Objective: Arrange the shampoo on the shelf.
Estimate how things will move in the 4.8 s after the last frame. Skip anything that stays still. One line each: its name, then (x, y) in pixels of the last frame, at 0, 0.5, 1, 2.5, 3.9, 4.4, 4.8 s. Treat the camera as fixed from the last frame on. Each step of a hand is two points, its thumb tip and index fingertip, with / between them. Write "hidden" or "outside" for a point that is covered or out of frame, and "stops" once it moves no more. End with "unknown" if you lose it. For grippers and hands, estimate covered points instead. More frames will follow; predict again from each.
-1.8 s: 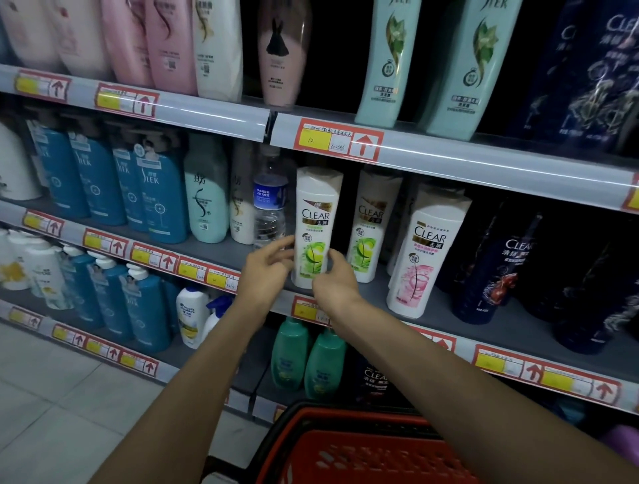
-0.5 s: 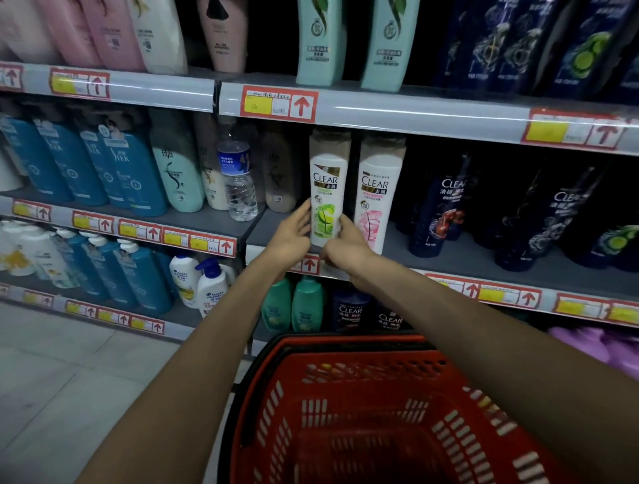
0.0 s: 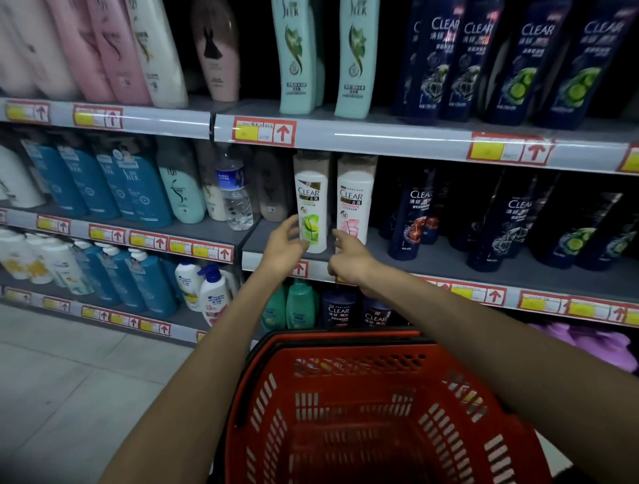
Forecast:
white CLEAR bottle with pink label: (353, 202) (353, 202) (353, 202) (351, 206) (209, 242) (175, 243) (160, 235)
white CLEAR bottle with pink label: (351, 195) (351, 195) (351, 195) (351, 195) (370, 203) (262, 196) (258, 197)
left hand: (303, 247)/(297, 221) (291, 265)/(294, 233) (288, 268)/(297, 232) (376, 221)/(348, 215) (252, 253)/(220, 245) (222, 250)/(187, 242) (207, 242)/(174, 235)
right hand: (336, 265)/(331, 237) (310, 261)/(313, 240) (314, 269)/(312, 244) (401, 281)/(398, 262) (344, 230)/(368, 218) (248, 228)/(268, 206) (243, 221)/(270, 208)

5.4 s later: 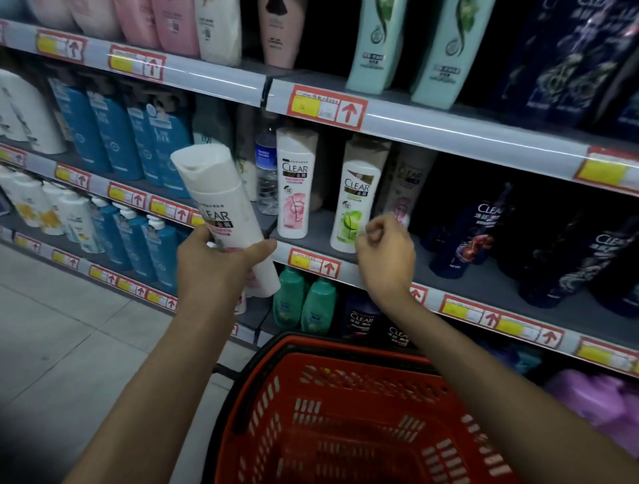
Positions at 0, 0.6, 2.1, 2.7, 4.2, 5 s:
white CLEAR bottle with pink label: (227, 222) (260, 213) (446, 213) (404, 203) (398, 182) (398, 182)
left hand: (276, 240)/(243, 225) (290, 240)/(263, 223) (420, 254)/(418, 217) (369, 265)/(370, 247) (292, 256)/(288, 240) (240, 234)/(246, 215)
right hand: (367, 238)/(369, 232) (390, 227)/(406, 230) (408, 254)/(410, 241) (390, 238)/(399, 233) (353, 246)/(365, 217) (273, 206)/(303, 197)

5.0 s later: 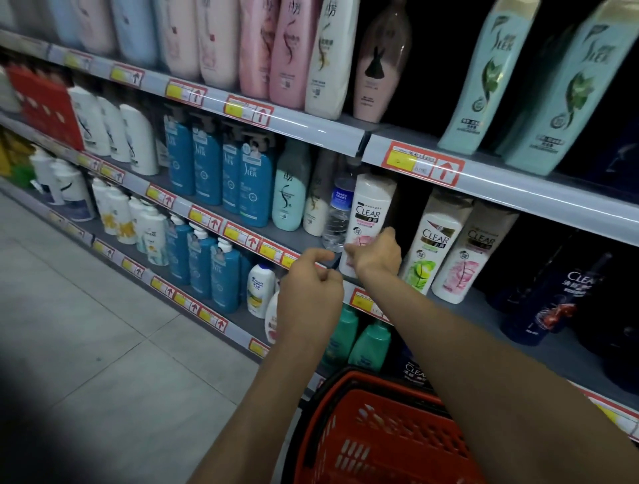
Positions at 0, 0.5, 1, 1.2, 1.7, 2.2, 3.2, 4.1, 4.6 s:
white CLEAR bottle with pink label: (366, 222) (452, 266) (501, 276) (483, 269) (475, 265) stops
navy CLEAR bottle with red label: (559, 299) (559, 299) (559, 299) (559, 299) (559, 299) (559, 299) (559, 299) (567, 291) (572, 306)
left hand: (330, 274)/(336, 255) (332, 286)/(346, 273) (402, 302)/(411, 290) (416, 308)/(427, 298) (422, 310)/(427, 300) (421, 317)/(430, 309) (491, 401)/(474, 352) (604, 329)/(539, 294) (600, 348)/(581, 317)
right hand: (344, 246)/(374, 240) (413, 300)/(446, 270) (468, 302)/(496, 284) (458, 293)/(483, 279) (449, 314)/(471, 302) (446, 310)/(471, 301) (526, 369)/(542, 334) outside outside

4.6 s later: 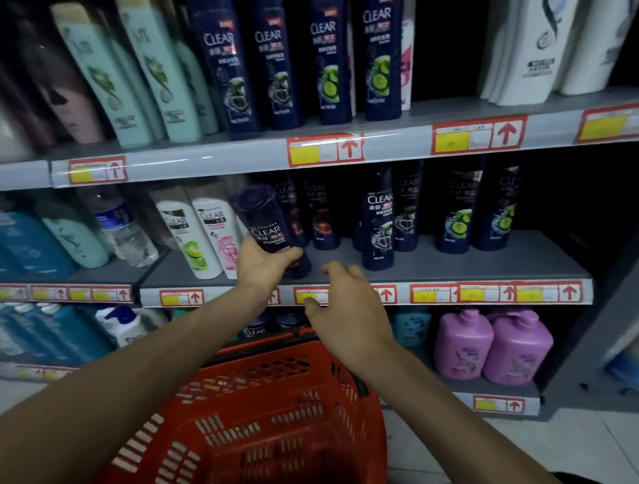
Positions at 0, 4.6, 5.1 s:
right hand: (309, 293)/(323, 266) (319, 242)/(338, 238) (317, 237)/(334, 241)

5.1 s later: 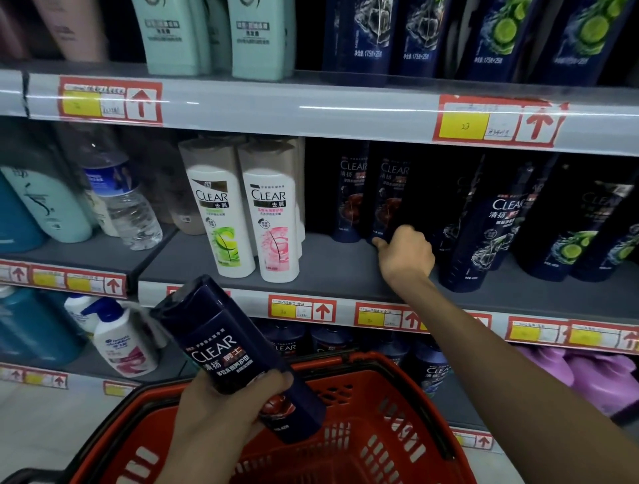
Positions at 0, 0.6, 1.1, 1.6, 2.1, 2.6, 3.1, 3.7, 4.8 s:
navy CLEAR bottle with red label: hidden (250, 343) (303, 299) (358, 222) (355, 213) (352, 214) (353, 206) stops
right hand: (377, 239)/(396, 245) (395, 253)/(403, 243) (359, 340)/(352, 288) (363, 273)/(360, 239) (351, 257)/(367, 242) (367, 273)/(370, 249) (362, 269)/(364, 245) (360, 266)/(362, 243) (610, 302)/(584, 284)

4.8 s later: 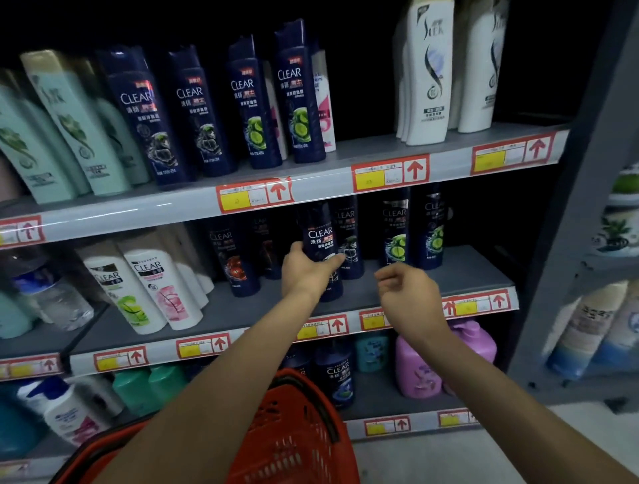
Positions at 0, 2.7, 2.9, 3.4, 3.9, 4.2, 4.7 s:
navy CLEAR bottle with silver label: (321, 250) (202, 344) (201, 342) (203, 342) (205, 341) (196, 342) (200, 343)
navy CLEAR bottle with silver label: (347, 237) (346, 236) (345, 234) (337, 231) stops
left hand: (344, 254)/(317, 247) (234, 354)/(206, 329) (237, 359)/(208, 333) (242, 360)/(213, 337) (243, 359)/(213, 336) (233, 361)/(206, 337) (236, 362)/(209, 339)
right hand: (391, 287)/(377, 278) (345, 276)/(366, 277) (343, 273)/(362, 273) (338, 267)/(354, 270) (302, 273)/(328, 278) (301, 270)/(327, 276) (309, 271)/(328, 277)

